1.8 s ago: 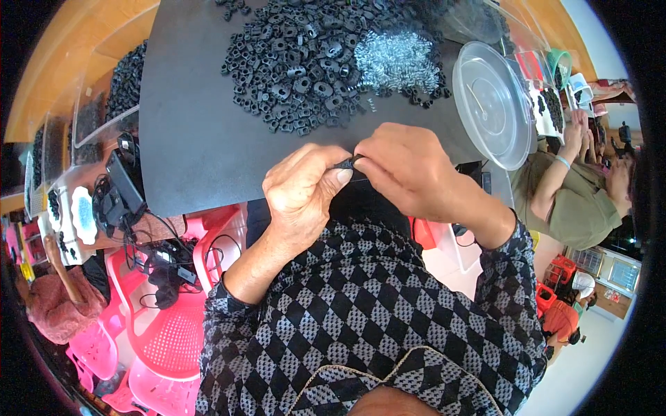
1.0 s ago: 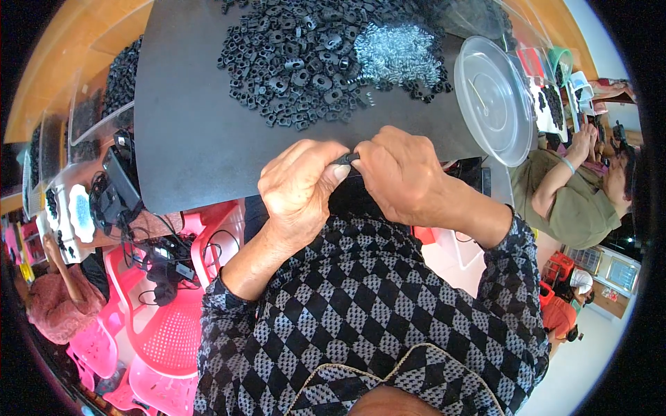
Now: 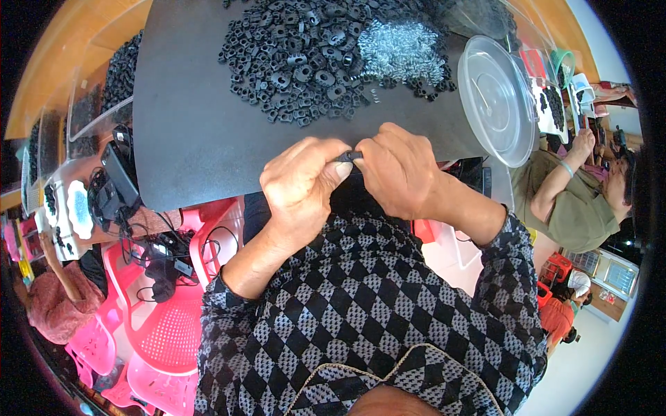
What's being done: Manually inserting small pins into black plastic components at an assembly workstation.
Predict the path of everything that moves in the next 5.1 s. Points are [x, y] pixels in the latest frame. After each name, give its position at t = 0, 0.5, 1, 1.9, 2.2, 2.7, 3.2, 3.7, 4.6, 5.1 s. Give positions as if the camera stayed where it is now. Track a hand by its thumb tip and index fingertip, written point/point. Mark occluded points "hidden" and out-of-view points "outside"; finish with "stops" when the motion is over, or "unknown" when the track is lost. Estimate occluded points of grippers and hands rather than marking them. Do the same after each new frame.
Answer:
black plastic cord lock: [347, 157] [345, 148] [342, 148] [343, 158] [343, 159] [353, 151] [353, 138] [350, 150] [374, 125] [353, 129]
left hand: [349, 163]/[342, 152] [345, 158]/[339, 142] [340, 156]/[336, 137] [342, 167]/[337, 152] [342, 165]/[338, 152] [348, 157]/[344, 137] [353, 146]/[350, 126] [360, 156]/[354, 133] [371, 135]/[366, 118] [352, 136]/[349, 117]
right hand: [361, 165]/[370, 157] [363, 155]/[371, 155] [372, 141]/[366, 161] [353, 171]/[371, 170] [354, 178]/[368, 169] [367, 132]/[352, 139] [371, 124]/[358, 157] [362, 139]/[363, 165] [399, 100]/[379, 147] [375, 108]/[361, 146]

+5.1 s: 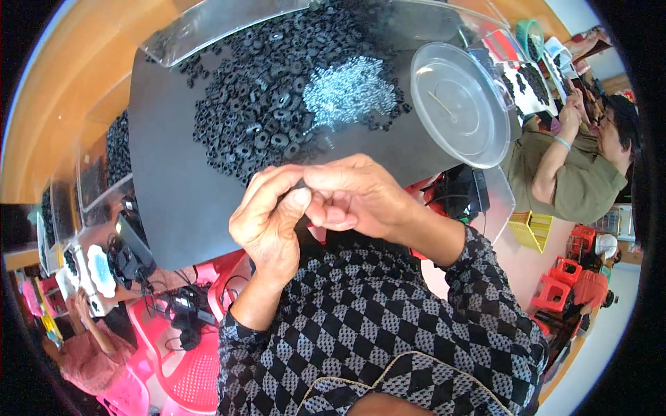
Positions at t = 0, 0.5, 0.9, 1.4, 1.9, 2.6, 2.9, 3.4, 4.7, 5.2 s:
black plastic cord lock: [302, 185] [311, 181] [316, 172] [386, 90] hidden hidden hidden hidden hidden hidden
black plastic cord lock: hidden hidden hidden hidden hidden hidden [261, 135] [289, 167] [306, 172] [310, 187]
small metal spring: hidden hidden hidden hidden hidden hidden [335, 135] [332, 131] [313, 165] [311, 186]
left hand: [306, 190]/[298, 174] [318, 185]/[312, 168] [305, 172]/[316, 160] [261, 176]/[256, 159] [246, 150]/[244, 132] [257, 132]/[258, 117] [259, 144]/[261, 128] [294, 175]/[287, 157] [310, 182]/[301, 168] [314, 192]/[307, 179]
right hand: [313, 165]/[310, 198] [319, 171]/[324, 200] [328, 153]/[310, 173] [398, 86]/[379, 100] outside [336, 149]/[340, 140] [341, 144]/[345, 135] [335, 142]/[341, 132] [328, 164]/[326, 154] [330, 198]/[317, 180]

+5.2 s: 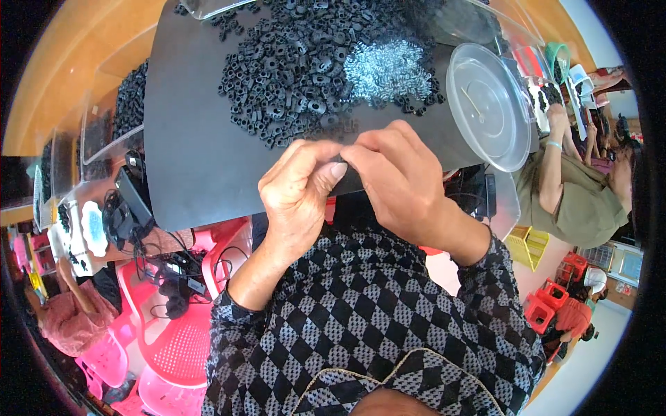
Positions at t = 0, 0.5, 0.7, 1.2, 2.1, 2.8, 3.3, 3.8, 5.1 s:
black plastic cord lock: [337, 159] [340, 168] [336, 167] [336, 160] [340, 166] [340, 170] [340, 174] stops
small black plastic plunger: hidden hidden hidden [361, 137] [352, 163] [351, 164] [349, 171] [346, 169] hidden
left hand: [340, 166]/[337, 151] [345, 175]/[340, 160] [339, 175]/[335, 160] [340, 169]/[336, 155] [344, 172]/[344, 160] [342, 176]/[339, 161] [345, 177]/[339, 167] [340, 180]/[335, 168] [340, 184]/[341, 173]
right hand: [358, 174]/[351, 152] [377, 159]/[373, 137] [365, 130]/[366, 116] [361, 140]/[368, 132] [356, 164]/[359, 156] [354, 170]/[356, 162] [354, 176]/[351, 168] [354, 172]/[350, 164] [354, 178]/[353, 167]

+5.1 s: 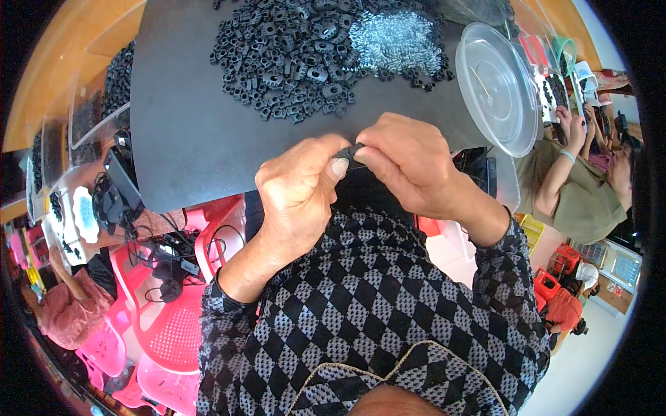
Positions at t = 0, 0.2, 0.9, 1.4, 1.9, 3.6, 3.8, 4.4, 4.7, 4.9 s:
black plastic cord lock: [348, 153] [349, 153] [348, 149] [344, 148] [344, 146] [350, 157] [352, 148] [351, 133] stops
left hand: [345, 161]/[347, 149] [344, 156]/[346, 147] [346, 157]/[345, 146] [341, 152]/[342, 143] [337, 152]/[340, 138] [345, 165]/[348, 152] [345, 156]/[345, 144] [349, 142]/[346, 121] stops
right hand: [361, 155]/[361, 142] [367, 152]/[364, 143] [360, 151]/[365, 141] [361, 149]/[364, 139] [360, 142]/[360, 131] [365, 171]/[368, 160] [366, 158]/[369, 148] [368, 107]/[350, 152] [364, 115]/[344, 148] [364, 116]/[345, 149]

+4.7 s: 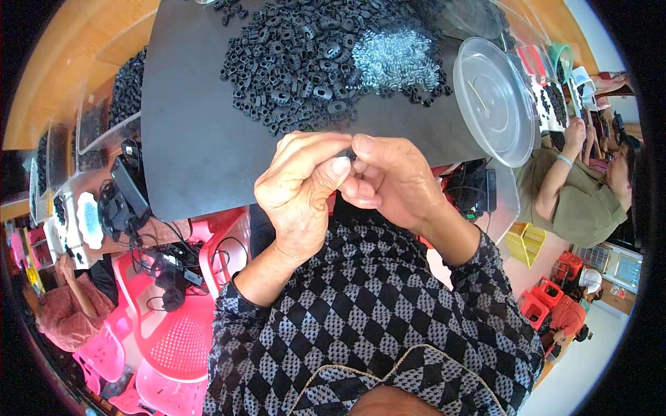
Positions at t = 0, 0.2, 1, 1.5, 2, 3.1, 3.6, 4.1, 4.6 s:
black plastic cord lock: [347, 154] [346, 152] [341, 151] [342, 142] [508, 23] hidden hidden hidden hidden
black plastic cord lock: hidden hidden hidden hidden hidden [310, 101] [316, 126] [327, 121] [331, 118]
small metal spring: hidden hidden hidden hidden hidden hidden hidden [355, 100] [346, 118]
left hand: [351, 159]/[344, 141] [350, 158]/[344, 140] [331, 151]/[331, 138] [329, 146]/[333, 135] [294, 119]/[298, 99] [306, 109]/[302, 94] [318, 133]/[307, 112] [335, 130]/[331, 108] [333, 126]/[325, 106]
right hand: [363, 136]/[345, 166] [363, 137]/[346, 167] [355, 129]/[348, 156] [355, 122]/[344, 156] [512, 37]/[499, 19] [399, 99]/[399, 89] [355, 94]/[363, 91] [367, 106]/[374, 95] [361, 124]/[361, 112]

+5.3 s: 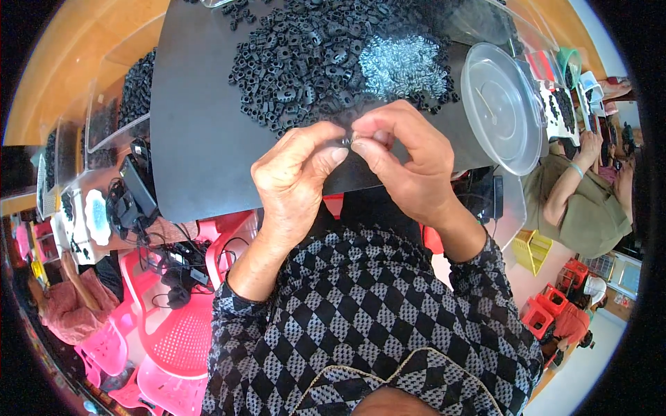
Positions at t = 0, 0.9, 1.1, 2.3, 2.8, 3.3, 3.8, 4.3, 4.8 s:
black plastic cord lock: [337, 142] [347, 169] [337, 167] [344, 160] [352, 140] [347, 138] [353, 158] [352, 165] [347, 161]
small metal spring: [347, 141] [342, 164] [341, 167] [349, 159] [351, 158] [353, 158] [355, 157] hidden hidden
small black plastic plunger: hidden hidden hidden [421, 123] [367, 148] [366, 146] [368, 152] [365, 164] [358, 160]
left hand: [340, 152]/[333, 128] [353, 172]/[345, 162] [341, 176]/[331, 161] [346, 168]/[339, 153] [359, 148]/[349, 132] [351, 146]/[338, 127] [354, 166]/[354, 145] [352, 168]/[357, 150] [349, 167]/[348, 155]
right hand: [361, 141]/[362, 126] [359, 172]/[362, 161] [375, 152]/[380, 142] [422, 131]/[428, 120] [369, 157]/[377, 141] [367, 156]/[372, 145] [375, 158]/[375, 154] [371, 169]/[376, 167] [365, 167]/[368, 163]

